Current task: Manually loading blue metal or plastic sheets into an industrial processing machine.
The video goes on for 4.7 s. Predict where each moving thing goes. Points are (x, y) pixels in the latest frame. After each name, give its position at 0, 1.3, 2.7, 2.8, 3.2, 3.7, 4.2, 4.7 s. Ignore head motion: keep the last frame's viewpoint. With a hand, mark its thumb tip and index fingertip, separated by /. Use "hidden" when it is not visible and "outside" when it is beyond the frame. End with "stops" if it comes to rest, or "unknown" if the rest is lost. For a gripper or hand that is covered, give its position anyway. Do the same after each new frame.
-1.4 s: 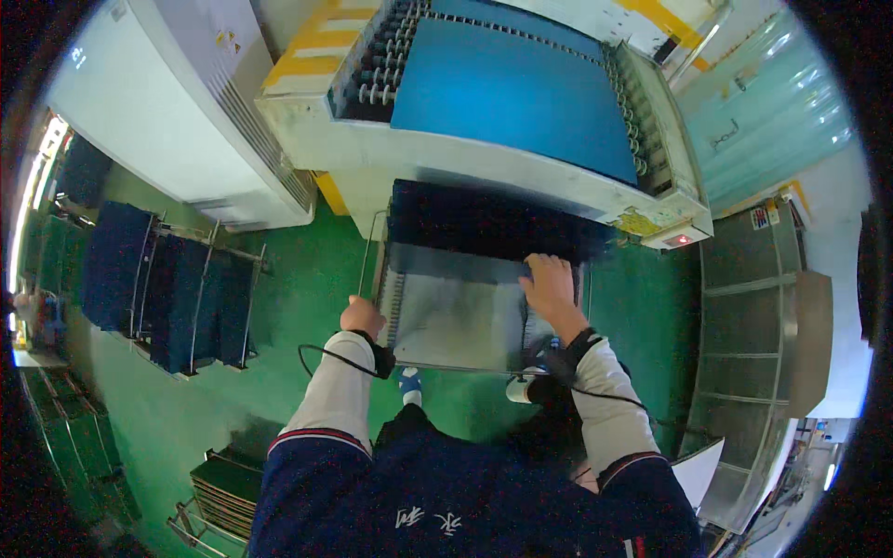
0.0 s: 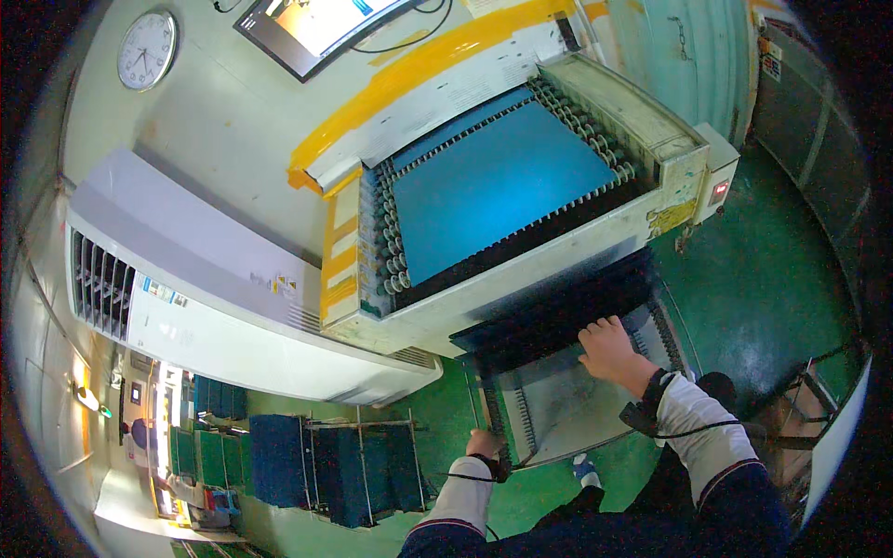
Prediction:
blue rectangular sheet: (561, 345) (561, 345) (561, 345) (561, 345) (560, 346) (538, 346) (521, 218) (534, 254)
right hand: (584, 358)/(588, 340) (583, 359)/(588, 341) (583, 360)/(588, 344) (584, 360)/(588, 345) (584, 358)/(588, 345) (596, 316)/(603, 309) (643, 263)/(634, 257) (598, 303)/(602, 305)

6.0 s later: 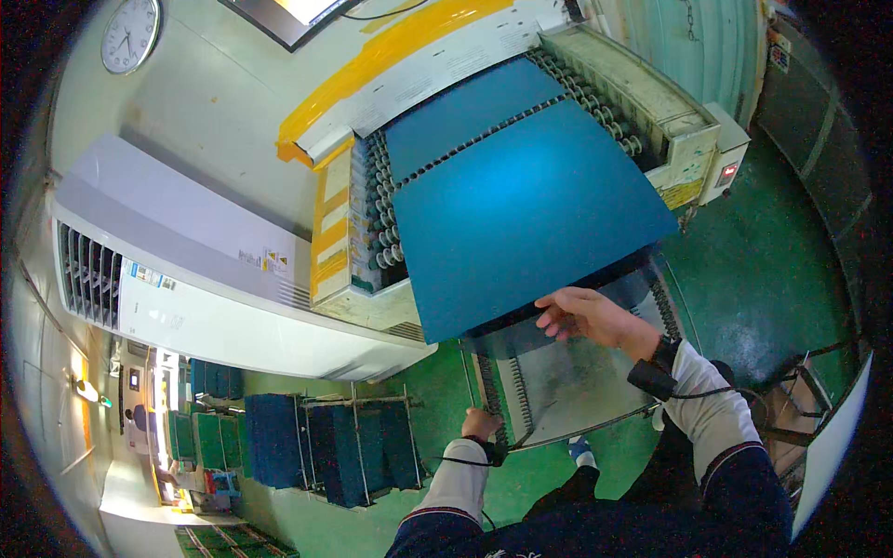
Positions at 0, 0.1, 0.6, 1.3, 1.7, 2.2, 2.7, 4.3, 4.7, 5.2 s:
blue rectangular sheet: (523, 212) (522, 210) (494, 154) stops
right hand: (562, 298)/(543, 306) (560, 300)/(541, 303) (557, 313)/(551, 303) (577, 322)/(573, 303) stops

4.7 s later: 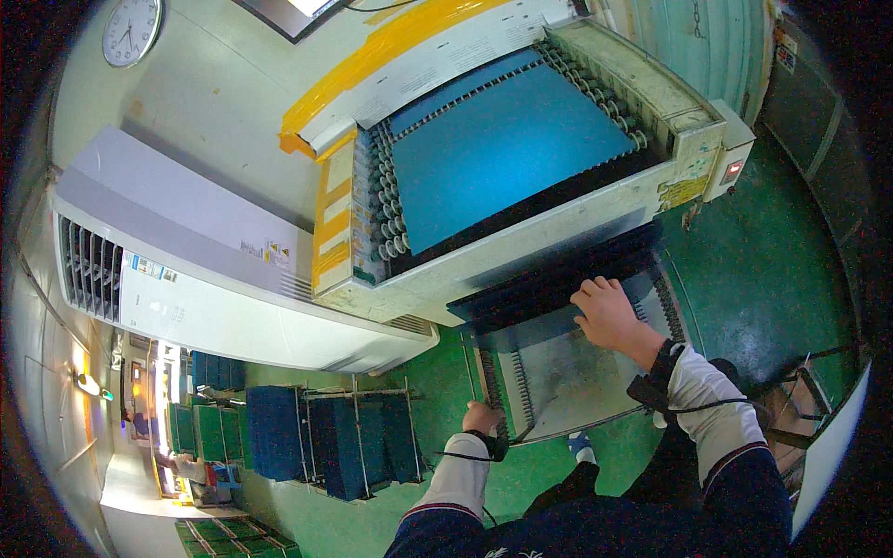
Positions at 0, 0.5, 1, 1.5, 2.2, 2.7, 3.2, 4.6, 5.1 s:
blue rectangular sheet: (558, 315) (558, 315) (558, 315) (558, 315) (558, 315) (558, 317) (534, 303) (537, 232) (534, 229)

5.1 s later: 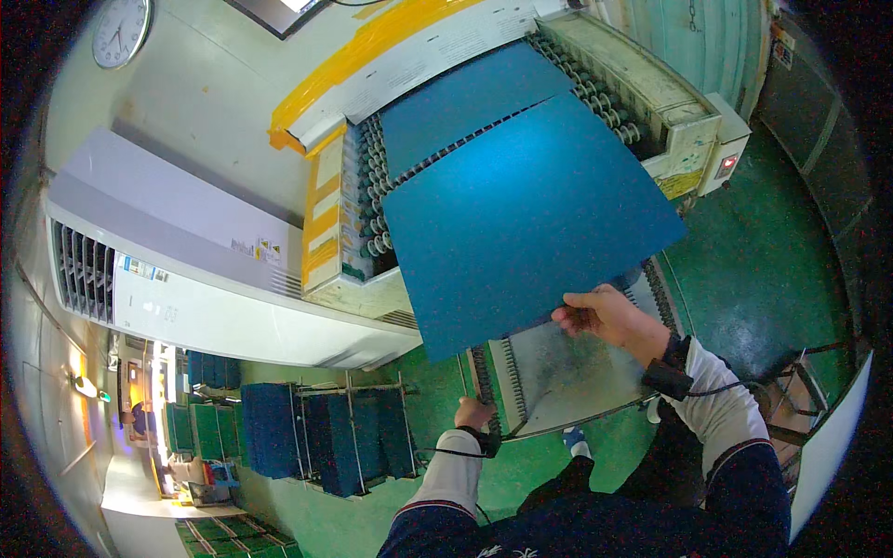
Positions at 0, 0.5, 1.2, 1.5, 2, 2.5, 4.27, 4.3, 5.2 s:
blue rectangular sheet: (523, 223) (523, 217) (521, 202) (521, 197) (497, 153) stops
right hand: (570, 296)/(564, 308) (568, 289)/(561, 302) (565, 281)/(551, 288) (564, 284)/(547, 280) (564, 286)/(544, 274) (575, 307)/(568, 273) (575, 308)/(569, 282) stops

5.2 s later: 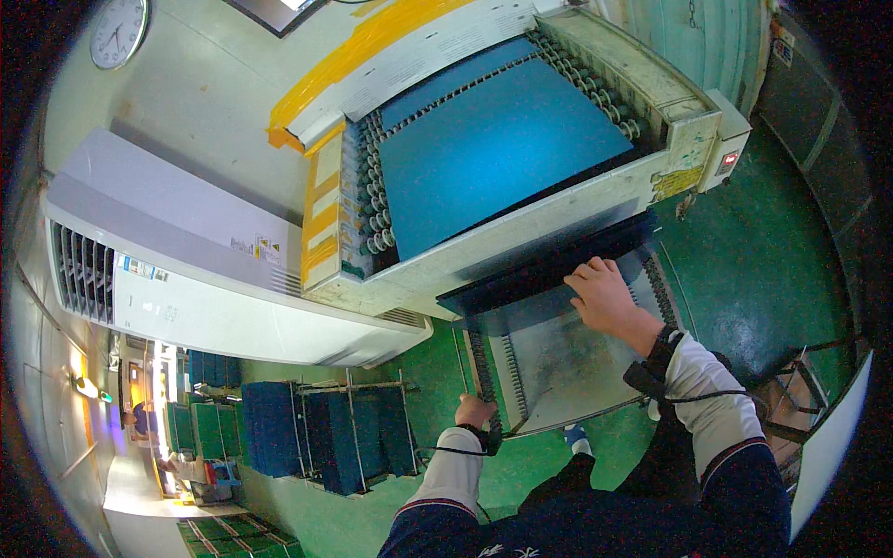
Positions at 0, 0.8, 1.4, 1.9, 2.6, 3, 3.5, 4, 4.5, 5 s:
blue rectangular sheet: (555, 299) (555, 299) (555, 299) (555, 299) (549, 307) (504, 301) (486, 200) (514, 244) (520, 229) (519, 223)
right hand: (576, 302)/(571, 282) (576, 303)/(571, 282) (576, 304)/(572, 283) (576, 305)/(571, 282) (575, 294)/(577, 290) (597, 250)/(598, 244) (609, 247)/(602, 237) (573, 293)/(572, 289) (576, 300)/(573, 305) (576, 287)/(576, 296)

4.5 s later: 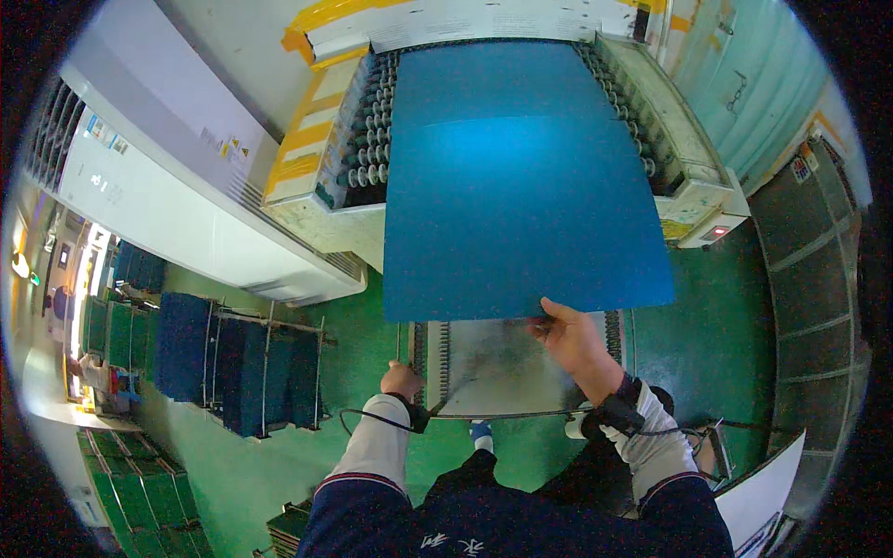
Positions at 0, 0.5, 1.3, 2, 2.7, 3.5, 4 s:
blue rectangular sheet: (519, 213) (522, 207) (524, 197) (524, 185) (526, 173) (523, 154) (523, 154)
right hand: (548, 300)/(543, 304) (551, 288)/(548, 296) (561, 273)/(552, 283) (562, 268)/(548, 276) (558, 268)/(540, 260) (567, 266)/(549, 243) (550, 288)/(555, 251)

